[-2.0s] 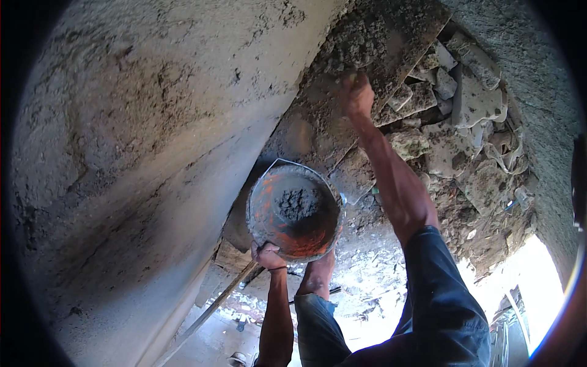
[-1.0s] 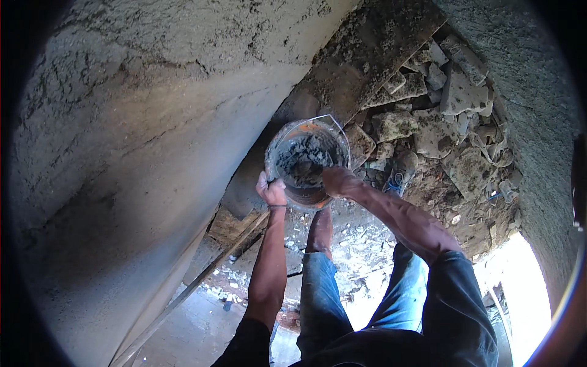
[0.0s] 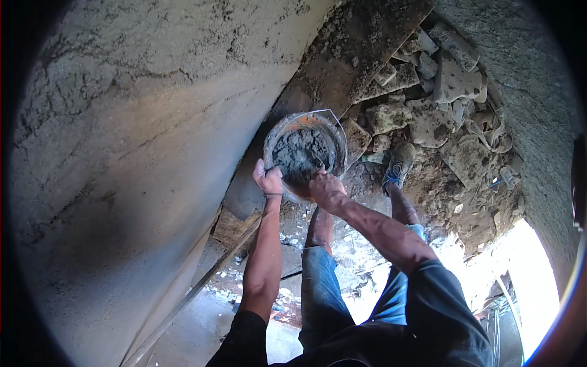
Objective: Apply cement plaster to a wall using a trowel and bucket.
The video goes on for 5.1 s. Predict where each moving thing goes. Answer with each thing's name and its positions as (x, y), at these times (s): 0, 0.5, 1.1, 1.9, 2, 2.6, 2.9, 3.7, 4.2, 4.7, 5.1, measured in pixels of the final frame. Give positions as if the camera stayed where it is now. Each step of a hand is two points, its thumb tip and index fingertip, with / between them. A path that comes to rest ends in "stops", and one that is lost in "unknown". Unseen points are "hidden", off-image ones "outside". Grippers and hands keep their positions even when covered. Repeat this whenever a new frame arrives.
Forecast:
orange cement-crusted bucket: (305, 156) (289, 158) (296, 162) (304, 163) (306, 162) (303, 161) (308, 156) (314, 149) (297, 156) (283, 172) (292, 179)
wooden-handled steel trowel: (317, 168) (306, 155) (313, 174) (314, 165) (318, 165) (326, 149) (304, 169) (323, 152) (304, 169) (306, 145) (334, 154)
left hand: (269, 167)/(266, 169) (266, 169)/(262, 169) (264, 172)/(260, 172) (275, 175)/(272, 173) (277, 174)/(274, 172) (275, 171)/(270, 170) (280, 169)/(276, 167) (283, 160)/(280, 157) (265, 169)/(261, 168) (248, 191)/(243, 184) (257, 195)/(255, 189)
right hand: (315, 182)/(317, 171) (326, 171)/(330, 167) (323, 181)/(333, 179) (315, 187)/(319, 179) (320, 187)/(325, 178) (347, 168)/(347, 151) (316, 196)/(317, 190) (335, 180)/(337, 166) (317, 181)/(317, 172) (322, 162)/(329, 161) (341, 148)/(344, 156)

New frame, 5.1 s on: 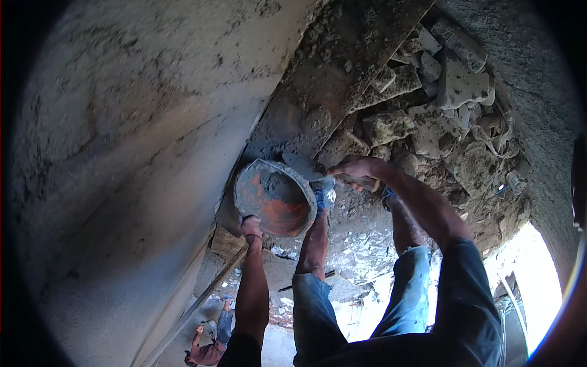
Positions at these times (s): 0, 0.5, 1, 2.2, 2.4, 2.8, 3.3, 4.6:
orange cement-crusted bucket: (275, 197) (260, 205) (250, 212) (301, 152) (310, 137) (319, 140) (296, 157) (295, 156)
wooden-handled steel trowel: (316, 174) (347, 43) (343, 24) (375, 58) (329, 121) (322, 157) (299, 144) (306, 174)
left hand: (238, 217)/(237, 211) (228, 219)/(228, 214) (221, 222)/(226, 223) (279, 191)/(269, 183) (286, 167)/(278, 157) (288, 166)/(284, 159) (272, 187)/(267, 176) (266, 178)/(263, 166)
right hand: (324, 168)/(329, 175) (369, 60)/(363, 59) (372, 33)/(368, 36) (413, 94)/(406, 88) (369, 137)/(364, 124) (341, 161)/(341, 152) (324, 148)/(319, 135) (325, 197)/(322, 183)

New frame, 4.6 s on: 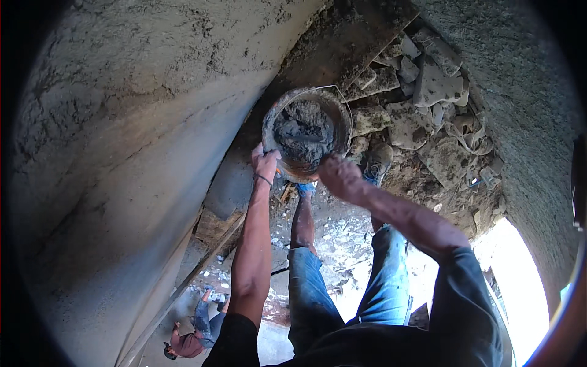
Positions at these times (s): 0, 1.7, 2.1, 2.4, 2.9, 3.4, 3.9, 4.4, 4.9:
orange cement-crusted bucket: (306, 134) (332, 128) (320, 132) (346, 194) (367, 234) (318, 260) (267, 242) (238, 230) (274, 230)
wooden-handled steel trowel: (315, 150) (331, 137) (387, 136) (391, 207) (363, 282) (392, 360) hidden hidden (371, 293)
left hand: (279, 150)/(278, 139) (307, 152)/(300, 141) (305, 164)/(296, 151) (308, 216)/(311, 197) (321, 262)/(324, 239) (282, 300)/(264, 275) (245, 269)/(227, 244) (225, 257)/(216, 244) (256, 260)/(254, 244)
right hand: (329, 170)/(327, 158) (347, 159)/(346, 150) (399, 172)/(405, 171) (404, 242)/(409, 234) (371, 304)/(370, 294) outside/(380, 358) unknown

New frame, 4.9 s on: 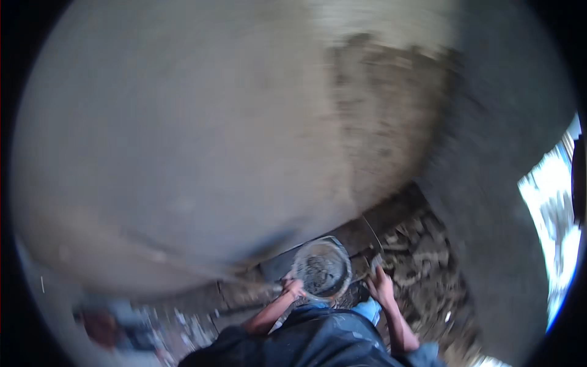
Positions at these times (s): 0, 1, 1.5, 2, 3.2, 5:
orange cement-crusted bucket: (321, 270) (317, 281) (314, 267) (326, 261) (329, 264) (332, 259)
wooden-handled steel trowel: (375, 262) (349, 244) (355, 262) (337, 277) (340, 281) (398, 255)
left hand: (300, 281)/(301, 276) (297, 286)/(292, 279) (295, 273)/(298, 260) (305, 263)/(313, 251) (303, 269)/(304, 254) (310, 259)/(312, 250)
right hand: (368, 277)/(374, 265) (357, 271)/(355, 263) (369, 285)/(374, 278) (345, 284)/(350, 287) (345, 300)/(341, 297) (394, 286)/(400, 280)

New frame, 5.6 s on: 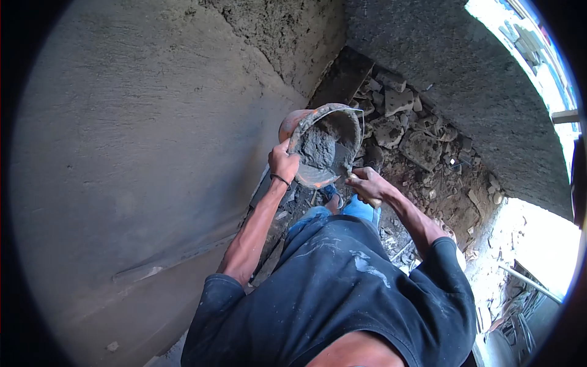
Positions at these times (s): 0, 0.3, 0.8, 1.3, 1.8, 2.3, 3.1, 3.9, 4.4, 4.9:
orange cement-crusted bucket: (321, 145) (320, 151) (299, 141) (289, 171) (280, 184) (292, 149) (308, 146) (287, 174) (290, 165) (306, 155)
wooden-handled steel trowel: (344, 165) (329, 173) (322, 163) (562, 158) (184, 10) (348, 144) (317, 168) (547, 196) outside (348, 100)
left hand: (294, 153)/(295, 138) (291, 158)/(293, 142) (271, 162)/(269, 153) (272, 184)/(268, 181) (263, 193)/(262, 188) (268, 162)/(270, 152) (277, 161)/(279, 147) (271, 185)/(265, 179) (274, 185)/(268, 173) (284, 165)/(280, 154)
right hand: (348, 179)/(353, 185) (338, 186)/(342, 188) (343, 183)/(332, 179) (549, 152)/(549, 141) (218, 54)/(216, 22) (364, 170)/(367, 164) (336, 179)/(329, 186) (537, 194)/(538, 183) outside (364, 140)/(363, 126)

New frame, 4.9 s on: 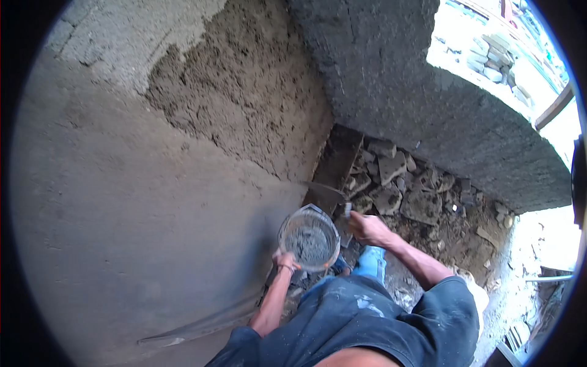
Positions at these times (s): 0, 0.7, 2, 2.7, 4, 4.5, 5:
orange cement-crusted bucket: (309, 239) (324, 224) (291, 257) (307, 232) (299, 226) (298, 251) (288, 254)
wooden-handled steel trowel: (334, 193) (327, 238) (532, 164) (338, 203) (330, 225) (541, 200) (164, 141)
left hand: (290, 251)/(286, 241) (301, 227)/(304, 213) (278, 269)/(271, 262) (283, 243)/(284, 231) (278, 245)/(275, 238) (283, 263)/(277, 252) (276, 267)/(271, 260)
right hand: (352, 226)/(351, 213) (334, 248)/(337, 250) (496, 139)/(503, 145) (359, 228)/(358, 217) (348, 255)/(340, 241) (515, 198)/(522, 188) (200, 190)/(194, 163)

